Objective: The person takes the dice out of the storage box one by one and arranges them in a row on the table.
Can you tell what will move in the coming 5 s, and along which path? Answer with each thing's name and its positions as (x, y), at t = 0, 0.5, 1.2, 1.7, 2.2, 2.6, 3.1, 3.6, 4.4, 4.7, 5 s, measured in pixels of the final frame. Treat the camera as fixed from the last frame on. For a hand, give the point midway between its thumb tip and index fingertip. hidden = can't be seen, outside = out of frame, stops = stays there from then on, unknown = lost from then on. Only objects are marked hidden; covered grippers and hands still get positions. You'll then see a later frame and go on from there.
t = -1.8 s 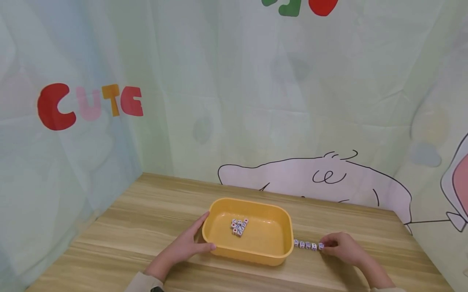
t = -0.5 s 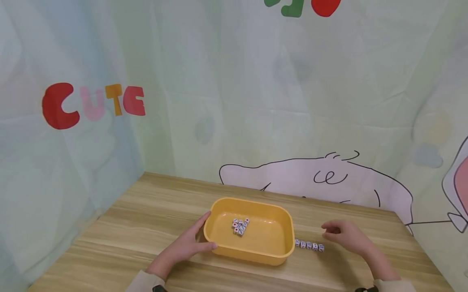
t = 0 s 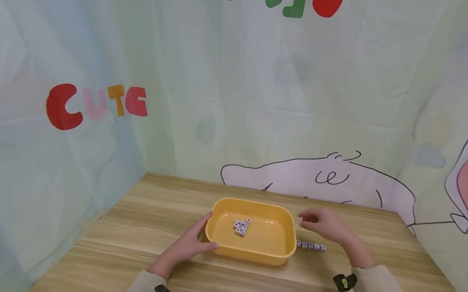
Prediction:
small white die: (242, 233) (242, 233) (242, 233) (242, 233) (242, 233) (242, 231) (243, 233) (244, 234) (261, 224) (274, 221) (286, 221)
right hand: (288, 219) (263, 219) (239, 226) (234, 229) (234, 231) (234, 233) (234, 234) (235, 236) (252, 225) (264, 223) (276, 223)

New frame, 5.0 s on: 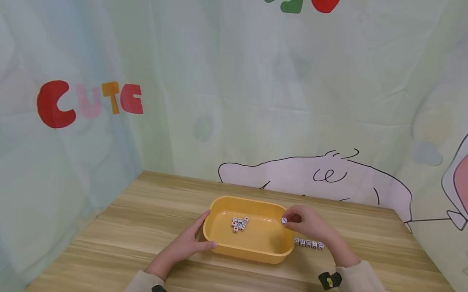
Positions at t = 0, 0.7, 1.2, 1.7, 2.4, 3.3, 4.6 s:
small white die: (284, 220) (319, 228) (328, 238) (328, 244) stops
right hand: (274, 222) (307, 229) (317, 238) (317, 243) (315, 246) (307, 229) (242, 221)

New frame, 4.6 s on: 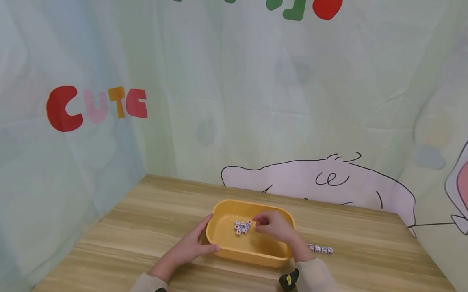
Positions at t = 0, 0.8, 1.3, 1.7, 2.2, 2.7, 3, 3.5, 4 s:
small white die: (244, 230) (244, 230) (244, 230) (245, 230) (245, 232) (245, 232) (246, 233) (249, 229) (267, 224)
right hand: (245, 224) (236, 229) (237, 230) (237, 232) (237, 234) (237, 233) (237, 234) (240, 231) (258, 226)

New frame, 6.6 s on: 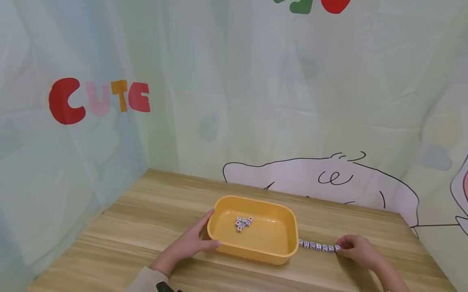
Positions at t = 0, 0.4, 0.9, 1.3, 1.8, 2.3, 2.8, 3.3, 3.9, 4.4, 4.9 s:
right hand: (326, 246) (325, 248) (327, 239) (309, 227) (283, 217) (263, 216) (250, 216) (242, 218) (241, 221) (241, 223) (241, 226)

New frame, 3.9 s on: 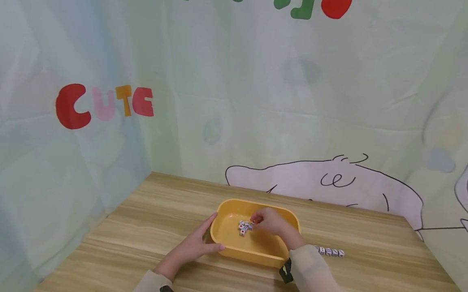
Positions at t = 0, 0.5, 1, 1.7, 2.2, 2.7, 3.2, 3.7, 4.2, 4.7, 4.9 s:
small white die: (251, 226) (251, 226) (251, 228) (253, 231) (260, 218) (282, 215) (308, 219) (336, 231) (347, 240) (349, 247) (348, 250)
right hand: (244, 224) (243, 226) (243, 229) (244, 231) (251, 220) (273, 218) (296, 222) (324, 231) (335, 241) (337, 248) (337, 250)

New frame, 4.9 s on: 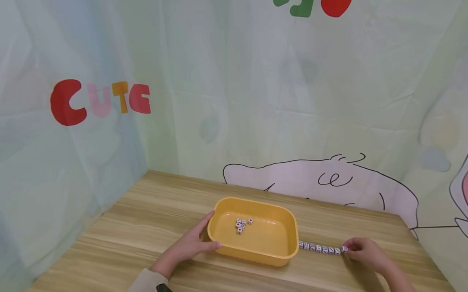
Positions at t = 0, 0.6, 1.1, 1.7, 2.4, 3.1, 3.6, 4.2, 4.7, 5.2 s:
right hand: (333, 248) (332, 251) (332, 251) (320, 225) (272, 209) (240, 217) (237, 220) (241, 218) (242, 222) (243, 224)

